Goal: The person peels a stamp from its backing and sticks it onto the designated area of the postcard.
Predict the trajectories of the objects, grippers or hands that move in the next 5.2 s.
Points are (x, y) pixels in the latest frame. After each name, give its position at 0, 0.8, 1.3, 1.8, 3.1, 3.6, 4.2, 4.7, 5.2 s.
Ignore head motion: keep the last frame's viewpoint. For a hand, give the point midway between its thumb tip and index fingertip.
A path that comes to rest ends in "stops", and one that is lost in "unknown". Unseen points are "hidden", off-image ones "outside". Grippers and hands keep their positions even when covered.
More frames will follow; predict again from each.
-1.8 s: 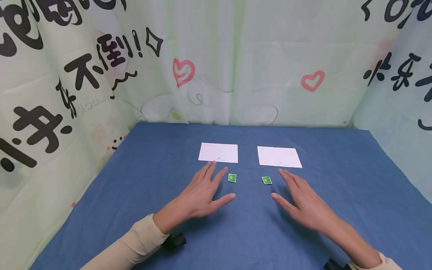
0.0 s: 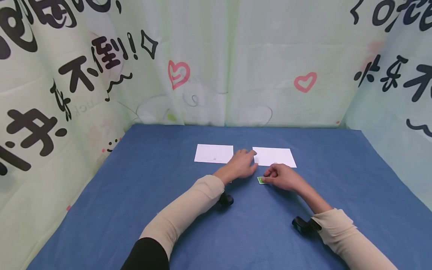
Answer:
green postage stamp: (261, 181) (261, 181) (261, 180) (261, 180) (260, 176) (258, 177) (254, 178) (252, 184) (249, 189)
white stamp backing paper: hidden hidden hidden hidden hidden hidden (256, 178) (253, 185) (250, 190)
left hand: (261, 158) (262, 161) (261, 162) (262, 160) (257, 177) (262, 178) (257, 180) (253, 185) (253, 190)
right hand: (268, 178) (268, 179) (268, 179) (269, 178) (268, 176) (266, 181) (262, 187) (261, 189) (258, 194)

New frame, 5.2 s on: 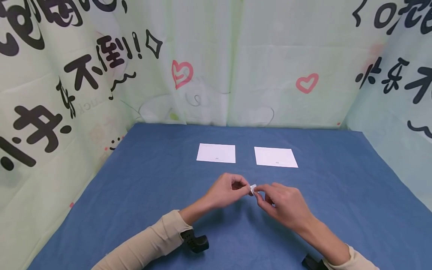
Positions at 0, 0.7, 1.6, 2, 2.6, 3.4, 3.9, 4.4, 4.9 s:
green postage stamp: (252, 188) (250, 191) (250, 190) (252, 191) (257, 188) (277, 175) (284, 168) (288, 162) (288, 158)
white stamp backing paper: (253, 189) (257, 190) (256, 210) stops
left hand: (256, 189) (251, 191) (251, 191) (255, 191) (257, 189) (261, 178) (264, 167) (263, 163) (264, 161)
right hand: (261, 193) (266, 191) (258, 196) (257, 196) (264, 190) (284, 174) (291, 166) (295, 160) (295, 154)

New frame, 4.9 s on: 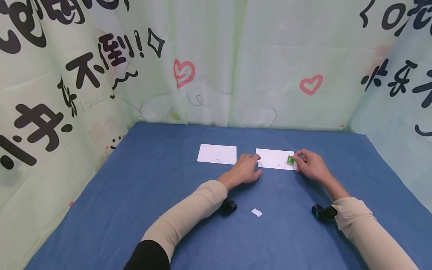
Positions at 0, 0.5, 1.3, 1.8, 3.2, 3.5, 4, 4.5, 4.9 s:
right hand: (298, 157) (298, 155) (298, 153) (297, 153) (298, 151) (298, 153) (289, 158) stops

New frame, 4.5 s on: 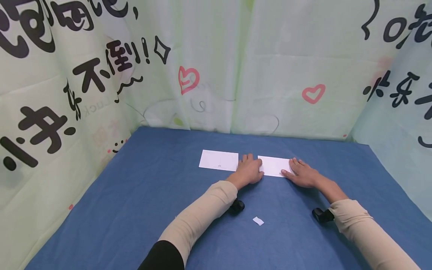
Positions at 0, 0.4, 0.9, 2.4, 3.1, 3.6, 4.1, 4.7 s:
left hand: (267, 167) (267, 167) (267, 167) (255, 167) (232, 169) (217, 165) (213, 162) (211, 162)
right hand: (290, 166) (291, 166) (290, 166) (283, 169) (264, 177) (255, 179) (246, 184) (242, 183)

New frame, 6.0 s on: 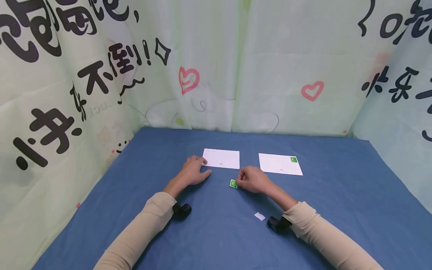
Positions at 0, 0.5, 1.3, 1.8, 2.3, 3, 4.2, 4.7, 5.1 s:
green postage stamp: (234, 184) (235, 185) (239, 186) (238, 187) (239, 186) (238, 188) (234, 191) stops
white stamp backing paper: hidden hidden hidden hidden (239, 186) (239, 189) (245, 191) (247, 203) (247, 203)
left hand: (215, 166) (217, 179) (239, 190) (244, 189) (244, 191) (243, 192) (237, 194) stops
right hand: (244, 181) (245, 183) (249, 187) (247, 193) (245, 195) (247, 194) (254, 193) (253, 195) (249, 200)

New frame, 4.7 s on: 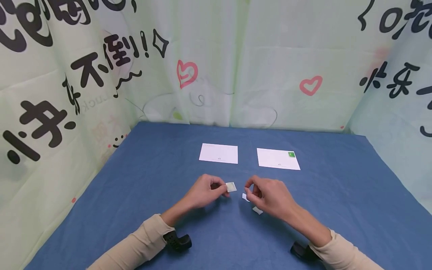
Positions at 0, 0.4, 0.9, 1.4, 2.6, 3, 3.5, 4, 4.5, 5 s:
green postage stamp: (231, 187) (233, 189) (234, 194) (235, 196) (240, 183) (240, 177) (240, 169) (240, 163) (239, 159) (238, 155)
left hand: (234, 189) (236, 191) (239, 197) (239, 198) (223, 178) (216, 165) (214, 159) (214, 154) (214, 151) (215, 150)
right hand: (251, 189) (248, 194) (246, 199) (245, 200) (249, 185) (249, 178) (249, 171) (248, 165) (248, 161) (246, 158)

